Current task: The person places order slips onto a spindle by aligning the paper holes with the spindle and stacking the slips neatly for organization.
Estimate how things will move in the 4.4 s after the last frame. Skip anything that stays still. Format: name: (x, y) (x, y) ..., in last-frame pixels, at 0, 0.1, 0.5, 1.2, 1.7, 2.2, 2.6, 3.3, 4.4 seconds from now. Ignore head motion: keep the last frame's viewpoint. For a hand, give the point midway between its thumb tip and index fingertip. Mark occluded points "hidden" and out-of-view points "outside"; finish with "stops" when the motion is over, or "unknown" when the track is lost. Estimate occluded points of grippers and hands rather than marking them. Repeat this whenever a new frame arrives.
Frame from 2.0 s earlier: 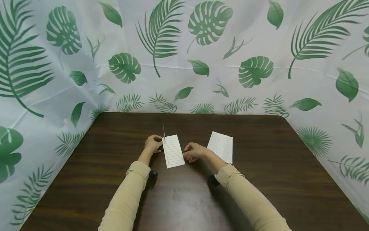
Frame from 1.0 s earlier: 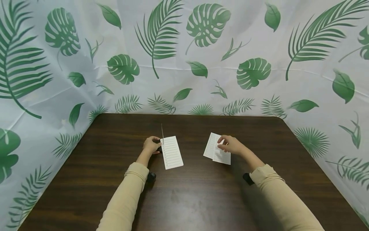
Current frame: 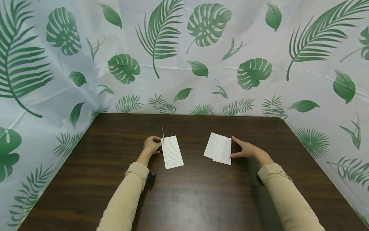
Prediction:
white lined order slip: (223, 150) (223, 150) (222, 150) (225, 149) (225, 148) (223, 149) (223, 143) (227, 144) (226, 146)

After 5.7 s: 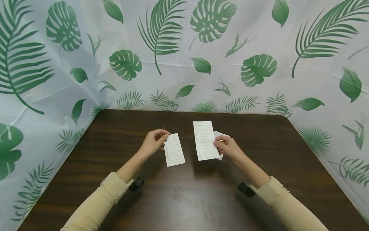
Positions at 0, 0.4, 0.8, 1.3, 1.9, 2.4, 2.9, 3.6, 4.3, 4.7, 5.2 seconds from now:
white lined order slip: (206, 141) (196, 142) (190, 141) (186, 137) (181, 131) (175, 126) (173, 129) (173, 130) (172, 130) (172, 132) (173, 138)
left hand: (176, 135) (190, 134) (190, 139) (183, 131) (178, 121) (173, 116) (170, 118) (170, 120) (169, 120) (169, 122) (169, 128)
right hand: (219, 143) (210, 145) (204, 145) (201, 146) (197, 140) (190, 135) (187, 136) (187, 138) (187, 139) (187, 141) (187, 145)

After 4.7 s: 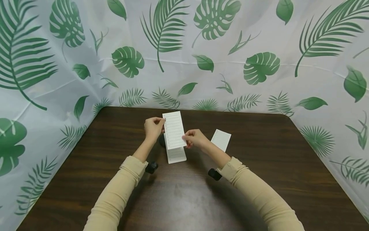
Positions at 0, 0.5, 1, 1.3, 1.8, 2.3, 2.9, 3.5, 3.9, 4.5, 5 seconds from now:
white lined order slip: (174, 130) (174, 136) (175, 142) (175, 145) (175, 146) stops
left hand: (171, 119) (171, 125) (171, 132) (171, 135) stops
right hand: (189, 139) (189, 143) (190, 150) (190, 152) (190, 154) (191, 154) (191, 151) (224, 138) (227, 144) (228, 144) (231, 140)

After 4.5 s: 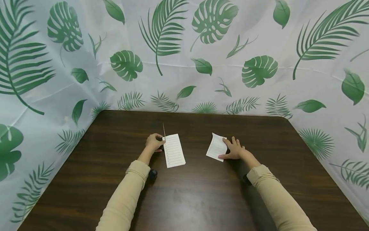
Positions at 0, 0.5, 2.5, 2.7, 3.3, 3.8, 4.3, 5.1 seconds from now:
white lined order slip: (217, 148) (219, 142) hidden (222, 137) (219, 136) (216, 134) (208, 132) (196, 137)
left hand: (170, 139) (170, 140) (170, 140) (169, 139) (168, 138) (166, 131) (177, 129) (195, 135)

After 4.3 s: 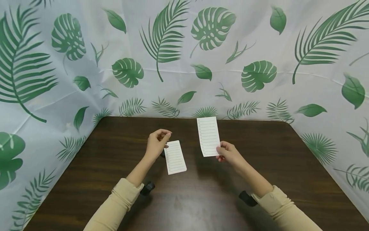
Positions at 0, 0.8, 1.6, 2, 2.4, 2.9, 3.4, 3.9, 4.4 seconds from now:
white lined order slip: (209, 137) (196, 142) (187, 138) (181, 138) (176, 138) (175, 137) (175, 138) (175, 137) (174, 141)
left hand: (178, 134) (195, 140) (183, 128) (177, 126) (172, 126) (171, 125) (172, 126) (171, 127) (172, 130)
right hand: (221, 148) (210, 153) (201, 146) (195, 145) (190, 144) (189, 143) (189, 144) (189, 145) (188, 147)

